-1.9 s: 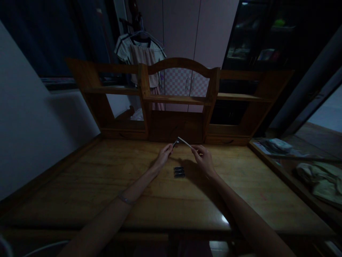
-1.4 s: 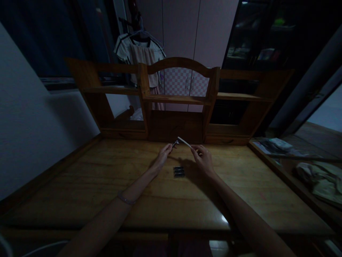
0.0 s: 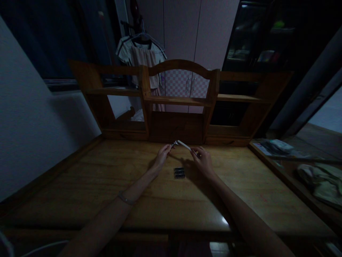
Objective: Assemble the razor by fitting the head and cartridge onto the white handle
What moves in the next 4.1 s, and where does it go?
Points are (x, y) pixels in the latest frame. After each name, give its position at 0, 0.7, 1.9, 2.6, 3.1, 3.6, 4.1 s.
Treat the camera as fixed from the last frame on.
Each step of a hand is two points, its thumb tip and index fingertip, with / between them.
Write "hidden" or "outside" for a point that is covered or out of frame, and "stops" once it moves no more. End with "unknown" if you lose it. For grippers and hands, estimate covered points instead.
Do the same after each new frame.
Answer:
left hand: (171, 146)/(174, 148) (170, 145)/(173, 149) (172, 148)/(171, 154) (170, 145)/(172, 151) (174, 150)/(175, 146) (176, 151)/(177, 147) (177, 152)/(178, 149)

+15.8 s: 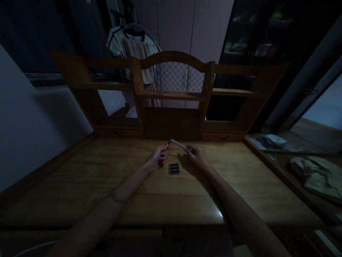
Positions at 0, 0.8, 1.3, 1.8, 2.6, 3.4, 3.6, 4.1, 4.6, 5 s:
right hand: (186, 149)/(185, 149) (185, 149)/(184, 150) (184, 149)/(184, 149) (185, 148)/(184, 149) (184, 149)/(184, 150) (184, 149)/(183, 151) (185, 148)/(184, 150) (184, 150)/(183, 149) (184, 150)/(188, 156) (184, 148)/(188, 156)

